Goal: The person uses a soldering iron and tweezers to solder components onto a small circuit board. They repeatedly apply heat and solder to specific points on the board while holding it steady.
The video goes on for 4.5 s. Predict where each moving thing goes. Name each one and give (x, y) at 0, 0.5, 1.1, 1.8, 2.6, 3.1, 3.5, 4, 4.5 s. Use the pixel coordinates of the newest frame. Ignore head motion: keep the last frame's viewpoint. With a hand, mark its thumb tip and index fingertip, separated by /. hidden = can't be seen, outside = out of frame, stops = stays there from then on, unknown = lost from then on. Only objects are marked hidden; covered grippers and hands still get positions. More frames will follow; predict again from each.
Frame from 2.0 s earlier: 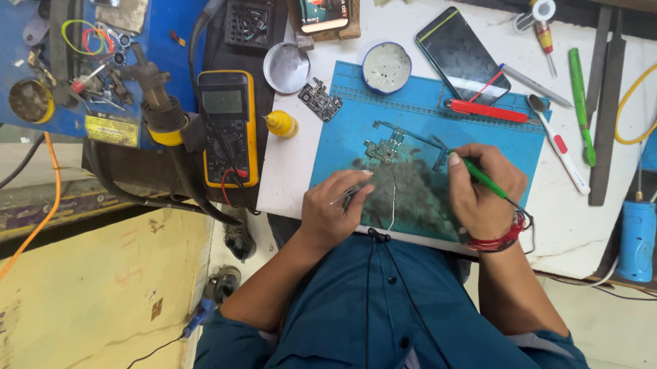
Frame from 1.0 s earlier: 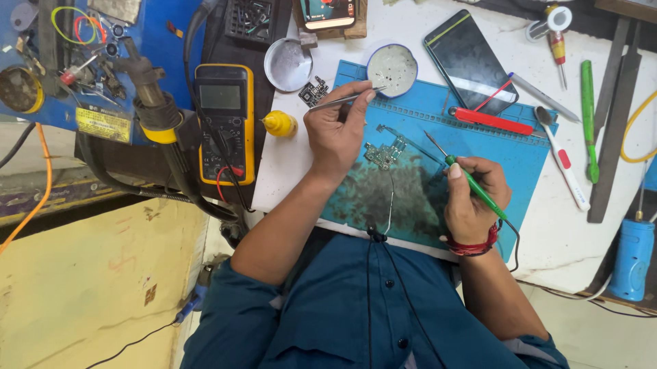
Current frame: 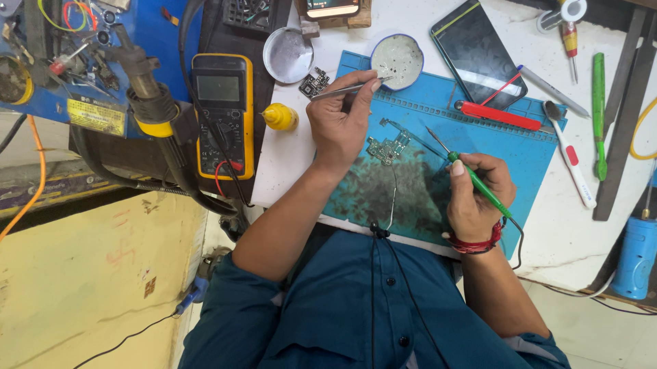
green soldering iron: (477, 183) (475, 183) (460, 205) (455, 205) (454, 204) (453, 205) (438, 180) (428, 166) (389, 163)
metal tweezers: (349, 89) (333, 106) (351, 150) (353, 151) (352, 149) (351, 149) (348, 147) (307, 235) hidden
green circuit board with long arm: (389, 148) (389, 148) (389, 148) (389, 148) (389, 148) (389, 148) (389, 148) (374, 155) (365, 159)
left hand: (375, 83)/(373, 73) (370, 105)/(369, 100) (377, 151)/(375, 148) (378, 153)/(376, 149) (377, 151)/(375, 148) (377, 150)/(374, 147) (374, 148)/(371, 145) (357, 243)/(360, 245) outside
right hand: (459, 163)/(465, 159) (454, 164)/(463, 158) (430, 183)/(437, 184) (424, 184)/(430, 184) (424, 183)/(430, 183) (424, 184)/(429, 184) (428, 168)/(427, 146) (419, 154)/(416, 135) (360, 171)/(381, 132)

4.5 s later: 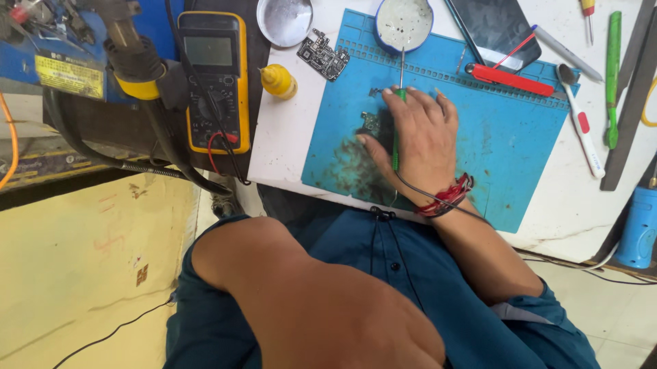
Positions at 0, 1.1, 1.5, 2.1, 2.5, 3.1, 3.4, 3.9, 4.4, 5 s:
green soldering iron: (397, 128) (474, 145) (439, 145) (483, 172) stops
metal tweezers: hidden (350, 147) (347, 144) (373, 117) stops
green circuit board with long arm: (372, 123) (406, 121) (404, 121) (412, 119) stops
left hand: outside/(367, 365) (378, 147)/(384, 113) (370, 142)/(364, 114) (401, 117)/(400, 114) (401, 117)/(402, 114) unknown
right hand: (366, 138)/(389, 93) (454, 131)/(469, 98) (408, 150)/(426, 112) (459, 151)/(467, 152) stops

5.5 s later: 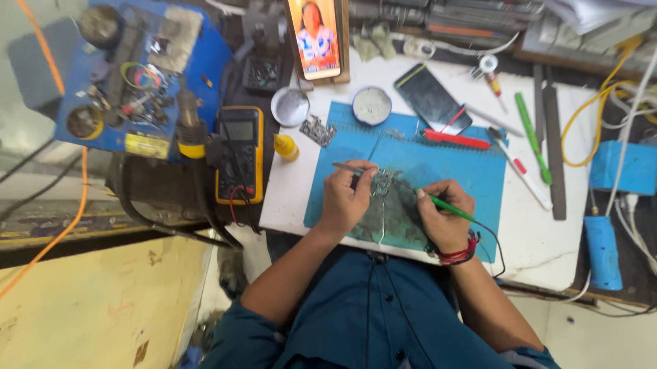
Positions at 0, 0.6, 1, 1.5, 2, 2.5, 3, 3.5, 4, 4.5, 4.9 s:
green soldering iron: (443, 204) (433, 228) (454, 218) (465, 205) (469, 204) stops
metal tweezers: (355, 168) (363, 205) (355, 186) (361, 169) stops
left hand: (374, 170)/(372, 168) (376, 209)/(372, 203) (377, 186)/(376, 183) (386, 170)/(384, 164) (387, 166)/(385, 161) stops
right hand: (421, 191)/(425, 193) (412, 215)/(415, 218) (427, 202)/(432, 204) (440, 187)/(446, 189) (442, 186)/(449, 188) stops

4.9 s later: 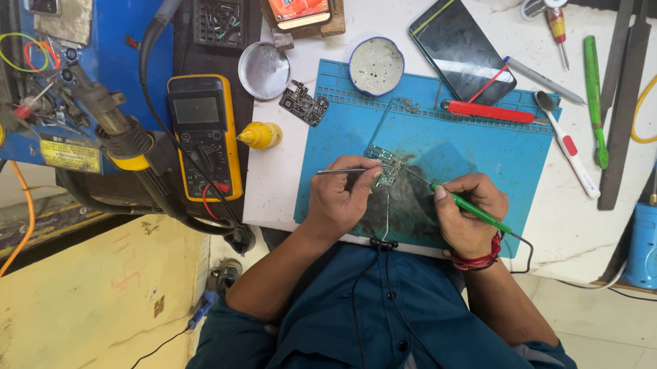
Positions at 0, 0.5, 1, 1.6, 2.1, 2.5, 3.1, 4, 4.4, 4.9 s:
green soldering iron: (468, 206) (466, 205) (415, 195) (402, 168) (456, 208) (450, 209) stops
metal tweezers: (348, 170) (349, 171) (321, 167) (302, 163) (332, 158) stops
green circuit board with long arm: (386, 165) (386, 165) (376, 171) (370, 153) (381, 153) stops
left hand: (377, 170)/(373, 163) (377, 170)/(373, 163) (350, 165)/(343, 156) (327, 159)/(319, 150) (362, 159)/(358, 155) stops
right hand: (441, 187)/(447, 188) (440, 186)/(446, 187) (396, 191)/(398, 163) (370, 172)/(391, 133) (429, 189)/(437, 186) (421, 190)/(429, 189) stops

